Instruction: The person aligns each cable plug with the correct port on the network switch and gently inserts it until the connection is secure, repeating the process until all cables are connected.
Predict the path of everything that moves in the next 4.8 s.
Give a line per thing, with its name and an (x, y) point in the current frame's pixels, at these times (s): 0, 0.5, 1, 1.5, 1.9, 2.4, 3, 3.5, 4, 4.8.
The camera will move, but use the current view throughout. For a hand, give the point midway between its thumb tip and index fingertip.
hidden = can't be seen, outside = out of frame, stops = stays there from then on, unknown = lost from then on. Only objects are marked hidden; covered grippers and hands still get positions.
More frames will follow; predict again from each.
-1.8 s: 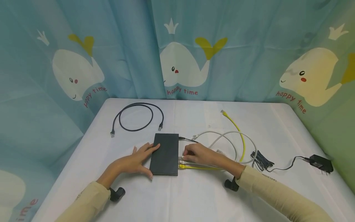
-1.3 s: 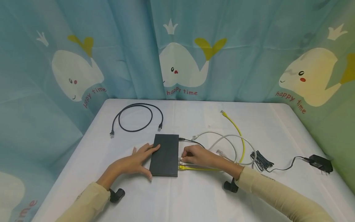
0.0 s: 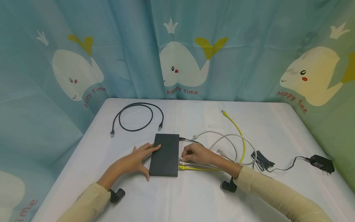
right hand: (182, 161) (182, 161) (182, 161) (181, 162) (182, 162) (181, 162) (182, 151) (180, 138) (177, 131) (174, 125)

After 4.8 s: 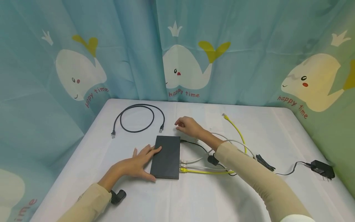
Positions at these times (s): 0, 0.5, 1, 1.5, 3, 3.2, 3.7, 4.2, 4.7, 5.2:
right hand: (176, 127) (172, 127) (169, 127) (168, 127) (163, 127) (164, 128) (166, 128) (168, 129) (164, 123) (166, 119)

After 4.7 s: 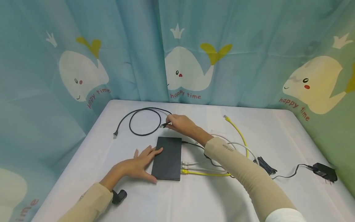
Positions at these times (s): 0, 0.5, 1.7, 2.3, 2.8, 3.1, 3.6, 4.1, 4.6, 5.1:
black ethernet cable: (145, 120) (146, 120) (149, 122) (151, 122) (152, 123) (154, 123) (156, 123) (157, 123) (159, 124) (162, 124)
right hand: (166, 125) (168, 120) (171, 118) (174, 119) (180, 123) (183, 123) (184, 128) (186, 132) (187, 138) (187, 142)

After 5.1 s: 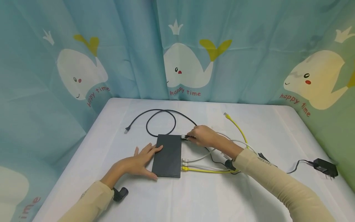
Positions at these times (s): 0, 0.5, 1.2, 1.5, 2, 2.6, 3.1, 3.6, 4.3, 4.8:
black ethernet cable: (161, 121) (163, 122) (166, 122) (170, 122) (171, 123) (172, 123) stops
right hand: (187, 139) (188, 142) (189, 147) (189, 150) (188, 153) (188, 157) stops

